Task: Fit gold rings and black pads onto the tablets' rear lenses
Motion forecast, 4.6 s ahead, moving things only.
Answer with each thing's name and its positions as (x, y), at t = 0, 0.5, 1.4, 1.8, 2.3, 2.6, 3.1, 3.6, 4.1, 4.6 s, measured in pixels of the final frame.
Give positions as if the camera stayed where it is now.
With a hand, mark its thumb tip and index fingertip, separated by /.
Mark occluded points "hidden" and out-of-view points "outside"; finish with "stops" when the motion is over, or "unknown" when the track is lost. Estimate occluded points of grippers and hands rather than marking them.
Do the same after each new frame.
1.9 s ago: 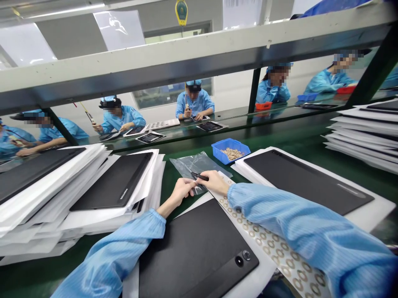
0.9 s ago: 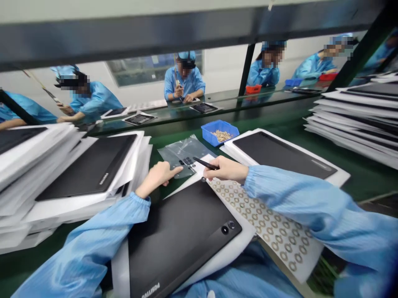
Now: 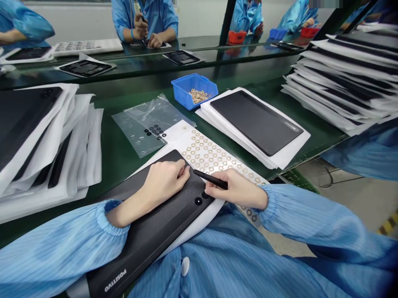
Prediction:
black tweezers: (210, 179) (229, 172) (238, 182) (243, 184) (157, 123) (146, 124) (177, 137) (176, 148) (203, 101) (196, 111)
black tablet with foam sheet: (152, 228) (152, 228) (149, 224) (147, 226) (146, 230) (146, 230) (158, 212) (163, 196) (116, 175) outside
left hand: (186, 169)/(176, 178) (188, 173)/(178, 181) (194, 186)/(189, 192) (194, 187)/(189, 192) (193, 189)/(188, 192) (194, 190)/(186, 193) (160, 157)/(156, 157) (158, 151)/(156, 160) (53, 123)/(58, 145) outside
right hand: (208, 191)/(211, 195) (214, 178)/(218, 189) (215, 182)/(220, 187) (217, 186)/(222, 192) (143, 134)/(152, 133) (136, 141)/(144, 139) (173, 143)/(181, 148) (167, 159)/(177, 158) (186, 101)/(189, 117) (179, 108)/(185, 123)

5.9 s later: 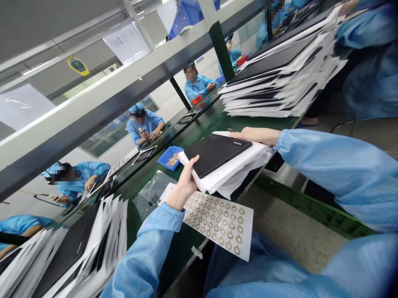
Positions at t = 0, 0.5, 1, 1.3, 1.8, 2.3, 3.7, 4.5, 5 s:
black tweezers: (233, 131) (194, 227) (227, 196) (231, 180) (195, 166) (193, 172) (186, 199) stops
black tablet with foam sheet: (216, 153) (141, 237) (142, 272) (152, 264) (158, 259) (163, 250) (148, 257) stops
white sheet of gold rings: (211, 219) (211, 219) (222, 192) (223, 180) (212, 183) stops
left hand: (199, 158)/(203, 157) (120, 234)/(116, 235) (114, 268)/(121, 264) (130, 249)/(137, 250) (170, 215)/(174, 201) (189, 200)/(191, 190) (169, 246)/(183, 231) (164, 244)/(180, 232) (169, 244)/(180, 230)
right hand: (227, 135)/(237, 146) (183, 236)/(190, 245) (220, 199)/(216, 194) (226, 184)/(221, 179) (187, 156)/(195, 170) (185, 176)/(192, 174) (180, 201)/(186, 205) stops

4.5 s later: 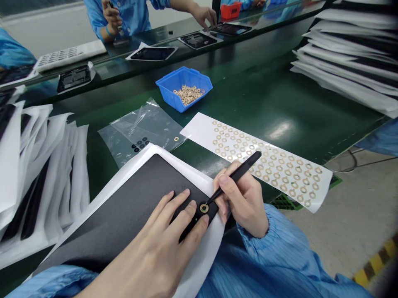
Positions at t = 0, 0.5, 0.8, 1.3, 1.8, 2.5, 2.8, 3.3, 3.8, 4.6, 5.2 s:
black tweezers: (234, 177) (236, 176) (253, 183) (254, 190) (258, 195) (255, 201) (345, 158) (174, 39) (152, 120) (131, 119) (130, 128)
black tablet with foam sheet: (129, 223) (129, 223) (130, 222) (129, 223) (129, 228) (135, 230) (140, 225) (159, 216) (149, 222) stops
gold ring: (204, 208) (204, 206) (205, 203) (205, 206) (204, 208) (205, 220) (253, 205) hidden hidden hidden hidden
left hand: (182, 241)/(210, 223) (188, 239)/(207, 219) (188, 234)/(207, 214) (189, 230)/(206, 209) (182, 222)/(201, 209) (183, 220)/(198, 212) (182, 220)/(199, 216) (153, 184)/(160, 191) (127, 155)/(123, 145) (118, 136)/(116, 142) (127, 133)/(133, 135)
right hand: (222, 176)/(225, 184) (222, 178)/(226, 188) (232, 187)/(233, 189) (229, 194)/(231, 193) (228, 195)/(232, 197) (230, 203)/(233, 206) (264, 162)/(265, 169) (171, 55)/(168, 52) (150, 127)/(153, 126) (130, 126)/(138, 132) (128, 134)/(133, 137)

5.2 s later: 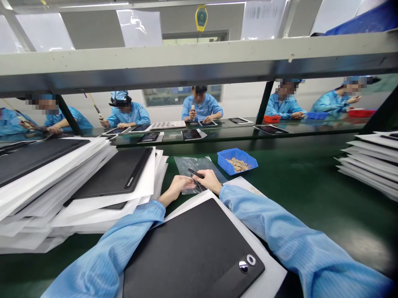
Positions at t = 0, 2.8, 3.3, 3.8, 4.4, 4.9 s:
black tweezers: (196, 174) (255, 239) (254, 239) (306, 255) (299, 257) (299, 258)
black tablet with foam sheet: (190, 257) hidden hidden (202, 246) (191, 231) (190, 231)
right hand: (194, 177)/(195, 180) (257, 255)/(259, 264) (254, 255)/(262, 265) (278, 243)/(273, 254) (266, 248)/(268, 251) (264, 249)/(267, 252)

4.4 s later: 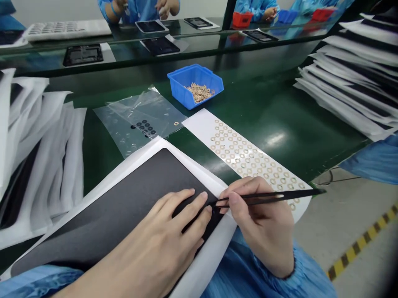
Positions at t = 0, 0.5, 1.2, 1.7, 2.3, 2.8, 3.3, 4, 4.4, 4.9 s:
black tweezers: (267, 197) (267, 198) (263, 193) (263, 194) (262, 190) (271, 198) (300, 190) (117, 112) (162, 121) (173, 133)
black tablet with foam sheet: (121, 219) (122, 217) (122, 220) (122, 220) (120, 223) (120, 223) (122, 227) (130, 233) (145, 238) (149, 223)
left hand: (200, 234)/(213, 214) (201, 235)/(212, 214) (197, 238)/(212, 214) (198, 236)/(212, 216) (198, 238)/(212, 213) (204, 240)/(209, 221) (201, 238)/(206, 223) (199, 247)/(200, 229) (158, 177)/(160, 171) (143, 156)/(142, 160)
right hand: (229, 194)/(232, 199) (227, 195)/(230, 200) (228, 192)/(231, 198) (226, 193)/(229, 201) (224, 195)/(225, 204) (230, 204)/(231, 204) (257, 200)/(255, 206) (108, 126)/(114, 125) (158, 131)/(168, 137) (166, 146)/(173, 148)

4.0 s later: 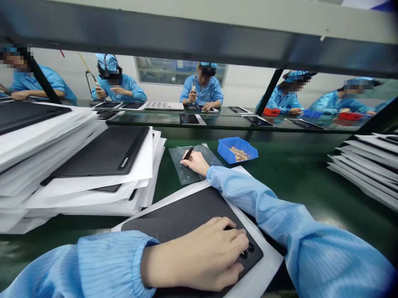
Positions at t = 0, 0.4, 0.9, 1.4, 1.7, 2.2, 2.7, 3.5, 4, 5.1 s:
black tweezers: (188, 154) (218, 167) (222, 176) (235, 177) (258, 157) (236, 172) (282, 173) (281, 186) (283, 227) (284, 234)
black tablet with foam sheet: (187, 236) (191, 249) (189, 242) (200, 247) (208, 227) (108, 148) (125, 149) (125, 149) (125, 149) hidden
black tablet with foam sheet: hidden hidden hidden hidden hidden (193, 244) (193, 244) (193, 244) (193, 244) (182, 233)
gold ring: hidden hidden hidden hidden hidden hidden hidden (261, 194) (256, 251) (252, 248)
left hand: (242, 267)/(242, 255) (212, 202)/(213, 199) (203, 185)/(199, 187) (212, 180)/(201, 195) (196, 178)/(185, 185) (93, 131)/(83, 143) (194, 174)/(186, 159) (261, 212)/(256, 202) (248, 203)/(245, 198) (235, 264)/(253, 263)
right hand: (180, 160)/(184, 160) (214, 172)/(219, 177) (215, 183)/(218, 187) (221, 181)/(225, 182) (243, 163)/(242, 162) (226, 172)/(230, 179) (272, 158)/(272, 177) (270, 181)/(273, 188) (274, 218)/(271, 228) (274, 228)/(274, 238)

